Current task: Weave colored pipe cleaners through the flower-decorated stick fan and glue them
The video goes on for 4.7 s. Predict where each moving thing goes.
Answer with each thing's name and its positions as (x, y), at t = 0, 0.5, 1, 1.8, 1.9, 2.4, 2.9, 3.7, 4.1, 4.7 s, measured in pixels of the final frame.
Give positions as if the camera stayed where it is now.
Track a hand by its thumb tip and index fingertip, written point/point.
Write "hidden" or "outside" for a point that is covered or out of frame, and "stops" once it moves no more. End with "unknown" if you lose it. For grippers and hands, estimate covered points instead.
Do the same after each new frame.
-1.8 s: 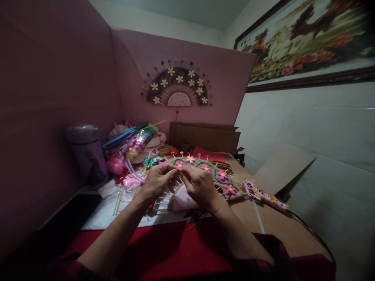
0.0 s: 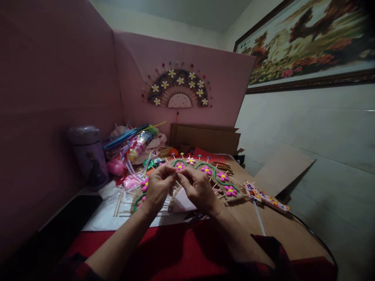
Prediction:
left hand: (181, 172)/(177, 173) (183, 172)/(182, 173) (185, 175)/(180, 179) (181, 174)/(179, 178) (179, 175)/(179, 179) (182, 174)/(181, 177) (183, 173)/(182, 177) (180, 172)/(180, 175) (181, 172)/(182, 171) (183, 177)/(183, 178)

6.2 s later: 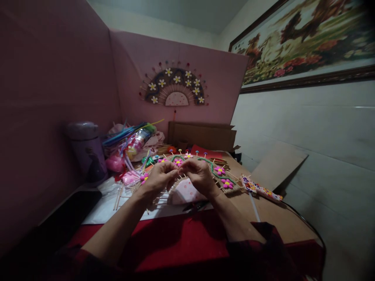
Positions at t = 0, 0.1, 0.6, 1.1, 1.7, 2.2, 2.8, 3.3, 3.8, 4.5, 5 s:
left hand: (184, 170)/(179, 173) (183, 168)/(179, 173) (179, 165)/(176, 166) (178, 165)/(176, 167) (180, 167)/(178, 168) (182, 169)/(177, 171) (179, 166)/(176, 169) (177, 170)/(177, 172) (175, 174)/(176, 178) (176, 172)/(177, 176) (177, 165)/(175, 172)
right hand: (182, 169)/(181, 170) (182, 167)/(182, 169) (179, 170)/(176, 173) (179, 168)/(176, 172) (181, 172)/(180, 176) (179, 171)/(180, 177) (178, 168)/(178, 174) (178, 171)/(177, 176) (180, 174)/(180, 178) (179, 173)/(180, 177) (179, 171)/(179, 173)

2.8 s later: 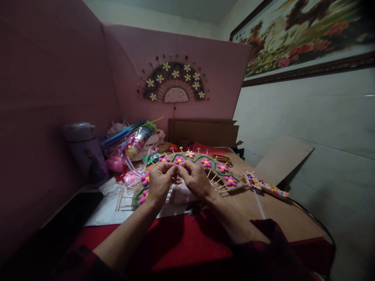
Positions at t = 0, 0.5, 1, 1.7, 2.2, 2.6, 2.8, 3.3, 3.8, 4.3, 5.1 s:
left hand: (180, 166)/(177, 168) (178, 169)/(178, 171) (176, 173)/(177, 177) (177, 171)/(178, 175) (178, 164)/(175, 171) (182, 173)/(180, 179) (183, 165)/(180, 172) (180, 166)/(180, 167) (178, 166)/(177, 168) (174, 172)/(176, 174) (180, 171)/(179, 173)
right hand: (179, 167)/(179, 173) (179, 170)/(178, 176) (181, 173)/(181, 177) (180, 172)/(181, 177) (180, 170)/(180, 172) (184, 170)/(182, 173) (183, 165)/(186, 169) (180, 169)/(179, 171) (179, 166)/(180, 172) (178, 172)/(180, 176) (180, 172)/(180, 176)

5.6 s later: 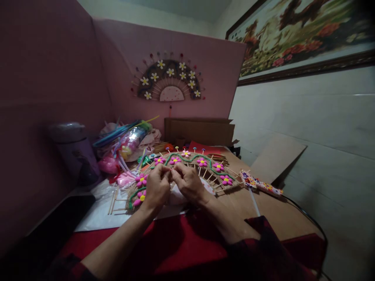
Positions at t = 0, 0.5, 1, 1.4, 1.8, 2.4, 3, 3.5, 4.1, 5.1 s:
pink pipe cleaner: (171, 170) (175, 167) (175, 168) (175, 168) (175, 168) (178, 166) (187, 164) (179, 158) (177, 151) (186, 157)
gold-handled scissors: (217, 158) (217, 158) (217, 158) (217, 158) (217, 158) (217, 158) (209, 152) (220, 141) (226, 164) (194, 184)
left hand: (171, 172)/(171, 174) (177, 168)/(174, 171) (177, 169)/(177, 173) (177, 171)/(176, 174) (177, 170)/(176, 173) (174, 165)/(173, 168) (172, 164)/(169, 166) (166, 163)/(164, 161) (163, 162)/(162, 159) (171, 164)/(169, 163)
right hand: (174, 171)/(173, 177) (176, 168)/(176, 174) (176, 168)/(179, 175) (177, 171)/(179, 176) (176, 171)/(178, 175) (184, 155)/(185, 157) (220, 160)/(215, 156) (229, 151)/(226, 142) (220, 172)/(223, 169) (182, 191)/(185, 187)

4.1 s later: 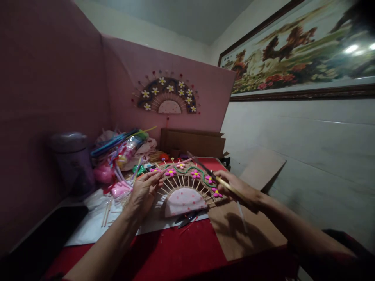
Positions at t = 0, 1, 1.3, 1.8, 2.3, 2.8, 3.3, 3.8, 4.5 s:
pink pipe cleaner: (175, 165) (183, 171) (180, 174) (183, 176) (176, 181) (172, 181) stops
pink pipe cleaner offcut: hidden hidden hidden hidden hidden (183, 175) (183, 175) (182, 178) (197, 150)
gold-handled scissors: (218, 180) (189, 197) (190, 202) (191, 204) (191, 202) (200, 174) (200, 160) hidden hidden
left hand: (161, 175)/(160, 172) (169, 178)/(167, 176) (171, 180)/(169, 178) (174, 183)/(173, 181) stops
right hand: (213, 186)/(215, 183) (179, 204)/(180, 199) (178, 208)/(182, 205) (181, 213)/(186, 210) (185, 208)/(186, 206) (196, 186)/(197, 184) (208, 165)/(205, 161) (192, 166)/(190, 166) (200, 154)/(197, 154)

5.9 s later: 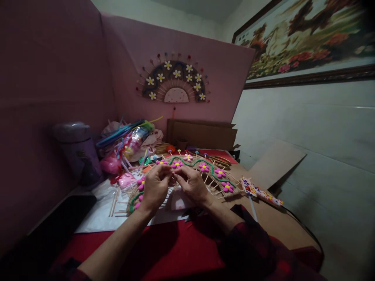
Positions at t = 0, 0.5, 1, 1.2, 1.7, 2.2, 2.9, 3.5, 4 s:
pink pipe cleaner: (172, 172) (174, 173) (175, 177) (176, 178) (176, 172) (175, 172) (175, 171) (182, 176) (189, 186)
floral-patterned hot glue gun: (258, 193) (258, 193) (258, 193) (258, 193) (258, 193) (258, 193) (254, 186) (259, 182) (252, 174)
left hand: (178, 173)/(172, 170) (176, 175)/(176, 178) (176, 178)/(175, 183) (175, 180)/(176, 185) (179, 173)/(177, 174) (177, 173)/(176, 172) (175, 173)/(175, 171) (184, 176)/(183, 178) (190, 184)/(189, 186)
right hand: (176, 175)/(172, 176) (177, 177)/(173, 178) (178, 179)/(176, 182) (179, 180)/(179, 184) (177, 173)/(178, 179) (177, 172)/(177, 178) (258, 188)/(252, 177) (264, 193)/(255, 181) (248, 183)/(245, 180)

